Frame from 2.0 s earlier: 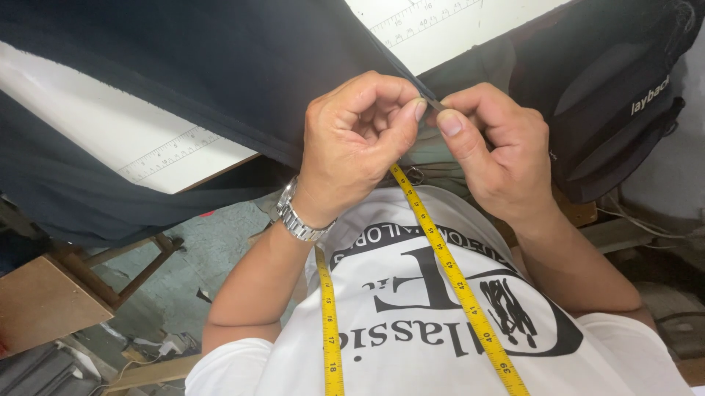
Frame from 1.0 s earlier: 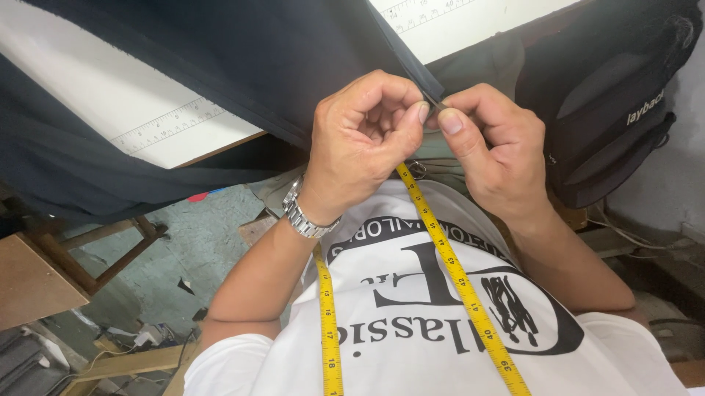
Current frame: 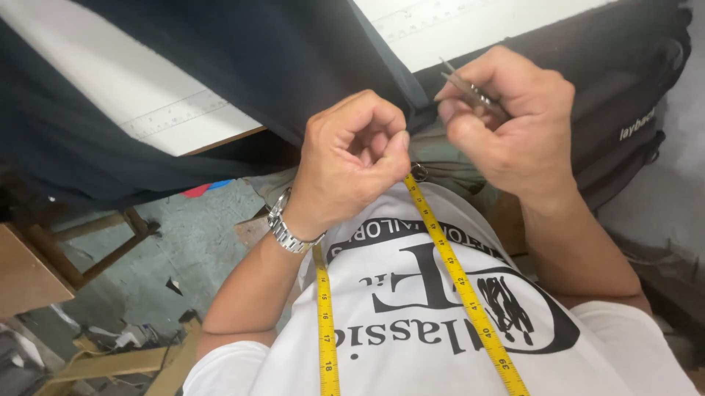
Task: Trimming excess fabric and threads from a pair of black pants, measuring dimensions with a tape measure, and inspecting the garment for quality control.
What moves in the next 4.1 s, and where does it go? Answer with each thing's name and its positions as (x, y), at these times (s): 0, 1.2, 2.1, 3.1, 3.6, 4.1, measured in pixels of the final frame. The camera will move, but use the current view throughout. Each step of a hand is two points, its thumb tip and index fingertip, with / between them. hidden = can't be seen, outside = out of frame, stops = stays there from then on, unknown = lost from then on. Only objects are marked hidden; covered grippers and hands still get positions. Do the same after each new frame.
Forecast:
black pants: (253, 55) (56, 219) (254, 162) (261, 154) (265, 154) (263, 160)
small metal thread snips: (476, 95) hidden (424, 205) (417, 185) (416, 195) (418, 188)
left hand: (406, 137)/(399, 146) outside/(185, 384) (370, 240)/(365, 211) (369, 214)/(364, 221) (371, 205)/(362, 211) (366, 208)/(361, 220)

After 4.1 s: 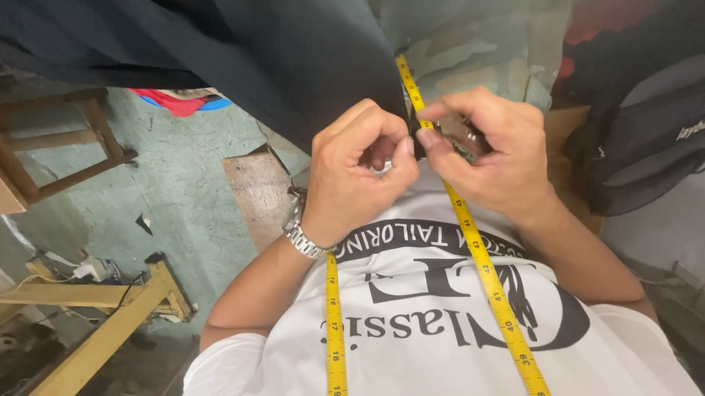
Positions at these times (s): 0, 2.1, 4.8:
black pants: (286, 49) outside outside
small metal thread snips: (468, 137) hidden outside
left hand: (404, 147)/(397, 159) outside outside
right hand: (426, 131)/(433, 122) outside outside

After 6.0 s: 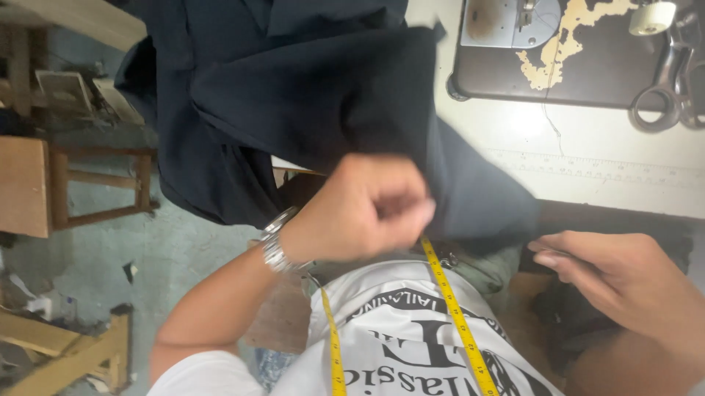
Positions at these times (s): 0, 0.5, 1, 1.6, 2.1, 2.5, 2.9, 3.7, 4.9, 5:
black pants: (314, 110) (260, 162) (333, 196) (321, 179) (360, 198) (351, 205) (388, 197) (398, 192) stops
small metal thread snips: hidden hidden hidden (394, 179) (484, 253) (459, 210) (492, 202) (430, 259) (432, 256) (450, 256)
left hand: (429, 203)/(413, 213) (261, 318)/(263, 321) (303, 226)/(296, 226) (326, 251)/(317, 245) (354, 257)/(351, 255) (326, 257)/(327, 253) (373, 247)/(377, 243) (389, 251)/(394, 240) stops

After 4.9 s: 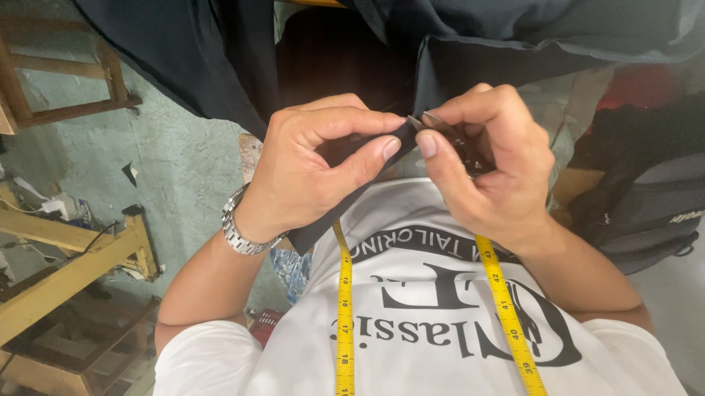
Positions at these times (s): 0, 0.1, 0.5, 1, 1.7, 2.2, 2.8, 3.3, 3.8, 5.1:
black pants: (419, 44) (419, 43) (416, 38) (415, 45) (416, 51) (411, 51) (412, 57) (414, 59) (415, 60) (417, 64)
small metal thread snips: (457, 143) (483, 142) (483, 130) (462, 133) (449, 145) (455, 143) (432, 148) (432, 149) stops
left hand: (396, 143)/(403, 126) (396, 142)/(402, 125) (391, 140)/(400, 125) (381, 138)/(385, 122) (388, 146)/(397, 129) (381, 141)/(389, 128) (373, 140)/(375, 122) (377, 142)/(380, 122) (377, 142)/(382, 123) (381, 146)/(385, 128)
right hand: (425, 136)/(442, 124) (426, 131)/(447, 113) (435, 115)/(439, 119) (426, 137)/(445, 119) (404, 140)/(427, 132) (417, 132)/(435, 131) (403, 135)/(401, 135) (398, 140)/(403, 144) (398, 138)/(404, 143) (400, 141)/(408, 148)

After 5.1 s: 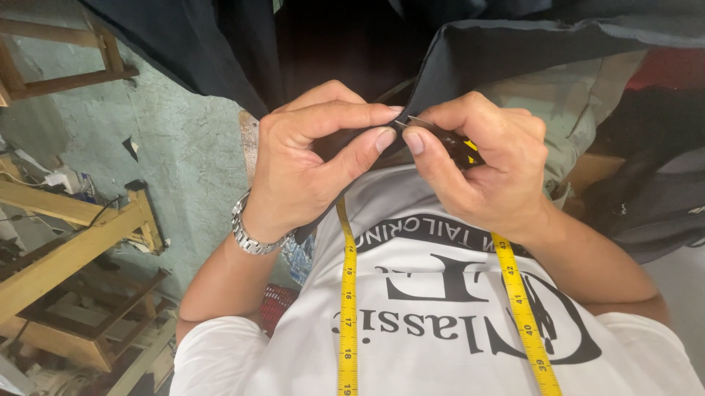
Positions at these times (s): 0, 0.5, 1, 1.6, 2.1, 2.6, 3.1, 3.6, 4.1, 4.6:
black pants: (435, 38) (436, 39) (437, 41) (439, 43) (435, 45) (413, 48) (405, 49) (403, 49) (399, 27) (403, 40)
small metal thread snips: (449, 142) (463, 135) (453, 144) (462, 136) (467, 128) (464, 133) (563, 96) (453, 144) (465, 129) (474, 90)
left hand: (391, 133)/(395, 112) (393, 132)/(397, 112) (393, 134)/(398, 113) (393, 132)/(398, 113) (391, 136)/(397, 118) (367, 150)/(371, 134) (357, 142)/(360, 132) (362, 147)/(373, 131) (345, 155)/(355, 146) (369, 135)/(362, 129)
right hand: (412, 128)/(420, 134) (430, 122)/(436, 126) (415, 131)/(426, 136) (429, 123)/(437, 126) (421, 121)/(443, 117) (391, 152)/(426, 119) (495, 71)/(534, 74) (406, 124)/(411, 120) (422, 122)/(427, 83) (425, 93)/(438, 80)

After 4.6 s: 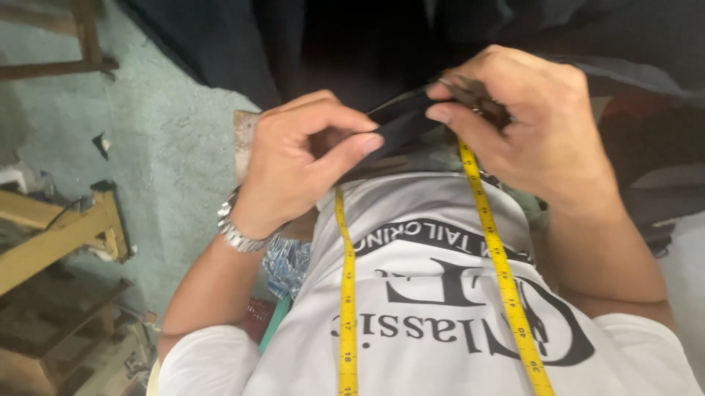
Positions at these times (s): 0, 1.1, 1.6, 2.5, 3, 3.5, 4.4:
black pants: (413, 49) outside (419, 8) outside (438, 7) (434, 44) (431, 2)
small metal thread snips: (477, 100) (589, 135) outside outside hidden hidden (566, 139)
left hand: (376, 138)/(369, 132) (613, 51)/(671, 49) outside (507, 184)/(522, 170) (457, 143)/(475, 119) (438, 132)/(438, 125) (448, 170)/(449, 162)
right hand: (430, 101)/(443, 89) (526, 137)/(589, 147) (669, 123)/(668, 114) outside outside (674, 136)/(690, 125) (504, 159)/(547, 67)

